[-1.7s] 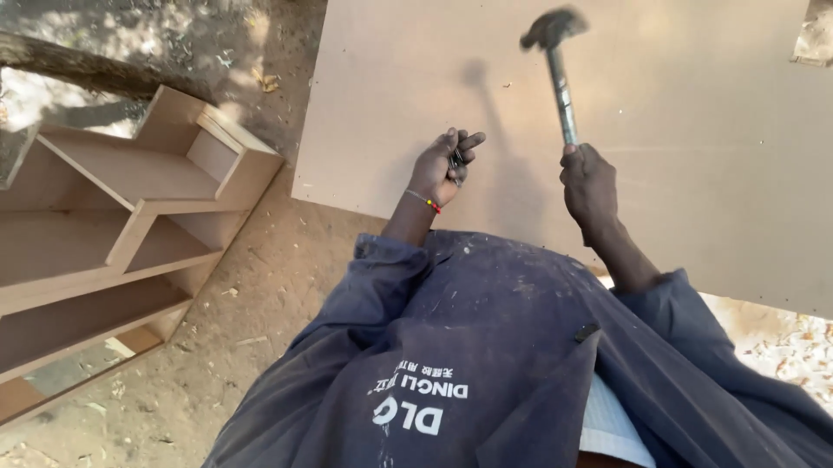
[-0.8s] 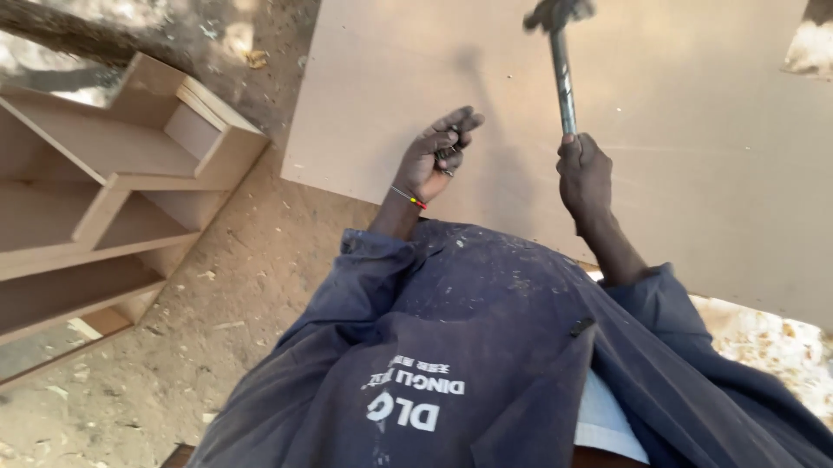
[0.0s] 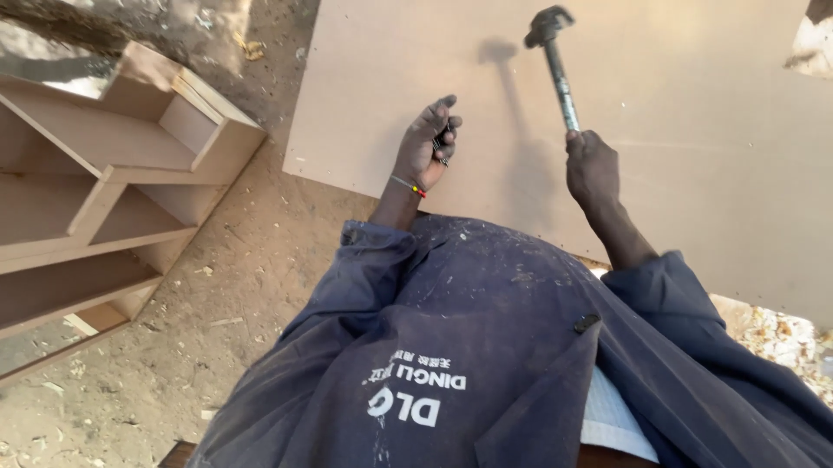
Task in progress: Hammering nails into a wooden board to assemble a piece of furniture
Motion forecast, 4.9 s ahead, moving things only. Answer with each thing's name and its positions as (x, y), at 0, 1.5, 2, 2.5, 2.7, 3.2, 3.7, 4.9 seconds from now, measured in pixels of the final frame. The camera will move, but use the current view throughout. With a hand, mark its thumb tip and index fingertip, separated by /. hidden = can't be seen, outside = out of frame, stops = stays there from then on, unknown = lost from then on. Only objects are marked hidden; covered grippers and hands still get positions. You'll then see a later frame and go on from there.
claw hammer with metal handle: (558, 75) (520, 80) (462, 79) (454, 63) (458, 41) (463, 18) outside (517, 14)
left hand: (442, 102)/(451, 94) (411, 33)/(417, 34) (414, 34)/(421, 32) (416, 34)/(422, 32) (415, 36)/(423, 35) (412, 34)/(415, 29) (352, 48)/(358, 52) (382, 53)/(381, 54)
right hand: (573, 126)/(570, 147) (504, 129)/(509, 153) (467, 126)/(473, 154) (460, 111)/(471, 141) (456, 85)/(465, 111) (464, 64)/(470, 95) (470, 48)/(471, 78) (484, 82)/(486, 97)

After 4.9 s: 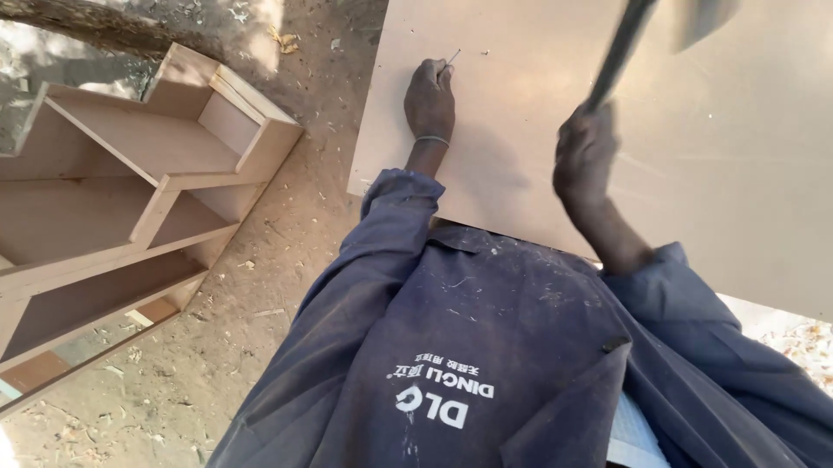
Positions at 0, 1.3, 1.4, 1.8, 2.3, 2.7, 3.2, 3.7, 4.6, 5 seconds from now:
claw hammer with metal handle: (622, 45) (535, 81) (543, 79) (583, 66) (636, 149) (759, 138) (661, 125) (719, 213) outside (744, 234)
steel nail: (453, 57) (471, 50) (472, 63) (473, 61) (520, 72) (571, 83) (573, 82) (608, 99) (687, 114) (684, 110)
left hand: (447, 70)/(446, 70) (460, 61)/(455, 44) (461, 61)/(457, 54) (459, 66)/(458, 60) (507, 76)/(504, 74) (553, 83)/(554, 83) (551, 81)/(554, 84) (596, 95)/(594, 98) (666, 105)/(668, 108) (670, 107)/(669, 109)
right hand: (581, 118)/(572, 127) (550, 135)/(552, 163) (558, 126)/(551, 153) (569, 120)/(565, 131) (625, 203)/(607, 224) (746, 178)/(702, 196) (661, 179)/(645, 184) (699, 253)/(667, 270) outside/(799, 218) (728, 274)/(691, 286)

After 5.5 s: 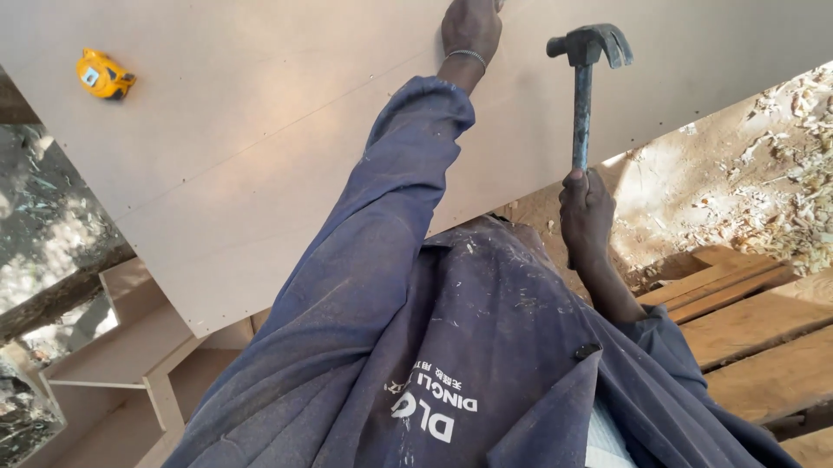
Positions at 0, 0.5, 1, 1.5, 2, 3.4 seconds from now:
claw hammer with metal handle: (582, 110) (687, 79) (590, 115) (531, 91) (507, 43) (257, 277)
steel nail: (443, 41) (514, 4) (495, 35) (369, 87) (378, 84) hidden
left hand: (486, 18)/(485, 15) (480, 22)/(489, 20) (472, 38)/(473, 42) (358, 99)/(359, 103) (362, 101)/(367, 97) (296, 325)/(293, 305)
right hand: (579, 168)/(565, 192) outside/(721, 24) (592, 164)/(579, 192) (548, 145)/(541, 171) (490, 106)/(481, 104) (289, 305)/(306, 308)

